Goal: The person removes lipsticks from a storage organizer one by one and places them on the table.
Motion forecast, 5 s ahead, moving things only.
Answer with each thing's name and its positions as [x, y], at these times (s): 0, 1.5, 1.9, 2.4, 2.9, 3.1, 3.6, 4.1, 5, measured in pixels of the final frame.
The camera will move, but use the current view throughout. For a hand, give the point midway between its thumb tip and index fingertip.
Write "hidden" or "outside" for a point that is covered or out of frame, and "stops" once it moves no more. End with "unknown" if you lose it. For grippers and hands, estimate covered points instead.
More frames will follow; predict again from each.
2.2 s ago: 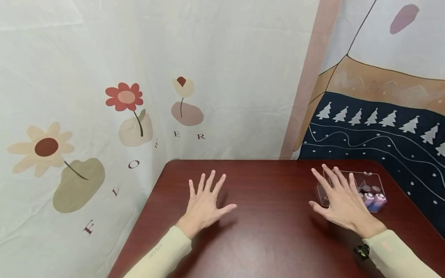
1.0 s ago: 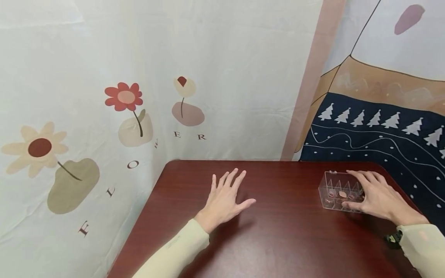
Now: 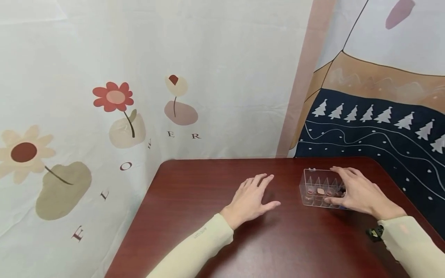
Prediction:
clear plastic lipstick organizer: [330, 188] [293, 193] [283, 193] [271, 194] [259, 194] stops
clear rose-gold lipstick: [310, 195] [275, 200] [265, 202] [253, 203] [240, 204] stops
left hand: [270, 189] [269, 191] [259, 192] [247, 194] [232, 195] [232, 195] [235, 192] [249, 189] [267, 188]
right hand: [322, 186] [288, 188] [278, 188] [270, 189] [262, 189] [264, 189] [265, 190] [267, 189] [269, 190]

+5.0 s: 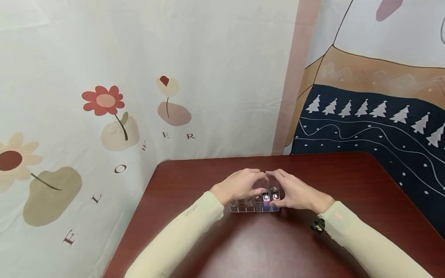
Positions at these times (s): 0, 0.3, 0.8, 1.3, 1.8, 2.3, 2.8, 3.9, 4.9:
black lipstick: hidden hidden hidden [266, 192] [262, 187] [249, 178] [231, 172] [216, 185] [216, 187]
left hand: [261, 187] [261, 191] [261, 191] [262, 188] [256, 182] [244, 173] [224, 166] [209, 180] [210, 182]

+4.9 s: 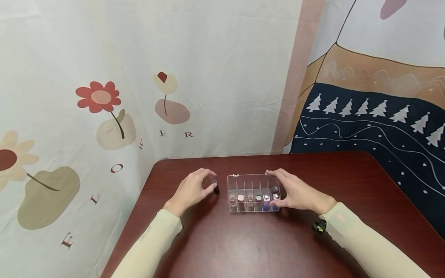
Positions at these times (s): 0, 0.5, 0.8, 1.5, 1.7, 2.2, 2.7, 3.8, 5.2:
left hand: [209, 182] [218, 177] [228, 177] [254, 182] [259, 184] [267, 187] [269, 189] [270, 190] [266, 183]

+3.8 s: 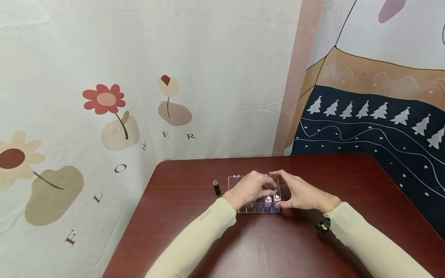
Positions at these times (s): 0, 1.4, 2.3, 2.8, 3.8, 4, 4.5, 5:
clear lipstick with silver top: [275, 190] [273, 187] [258, 184] [245, 178] [218, 176] [212, 175] [204, 176] [205, 184]
left hand: [270, 191] [267, 184] [252, 180] [238, 176] [210, 172] [205, 172] [197, 174] [198, 180]

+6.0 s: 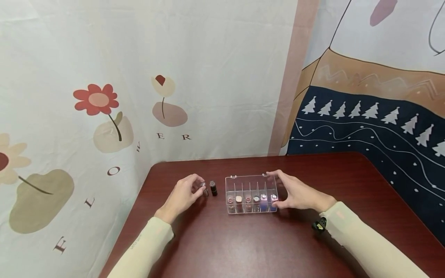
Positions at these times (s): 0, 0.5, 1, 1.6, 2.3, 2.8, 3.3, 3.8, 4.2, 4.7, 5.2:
clear rose-gold lipstick: [231, 205] [231, 205] [231, 205] [231, 205] [231, 205] [231, 205] [231, 203] [231, 202] [231, 200] [230, 198] [228, 194]
left hand: [198, 187] [198, 184] [202, 182] [214, 189] [225, 198] [227, 200] [227, 200] [227, 200] [227, 198] [225, 194] [221, 188]

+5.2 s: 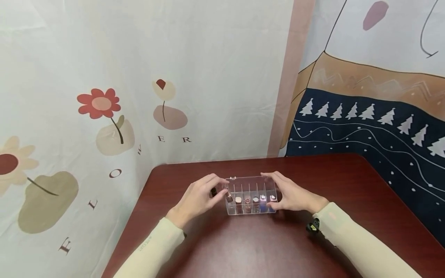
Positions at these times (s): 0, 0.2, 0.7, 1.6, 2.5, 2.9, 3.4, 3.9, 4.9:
clear rose-gold lipstick: [227, 195] [226, 192] [218, 189] [207, 191] [199, 193] [197, 191] stops
left hand: [220, 188] [218, 187] [211, 184] [199, 188] [190, 188] [189, 187] [188, 187] [188, 188] [197, 185]

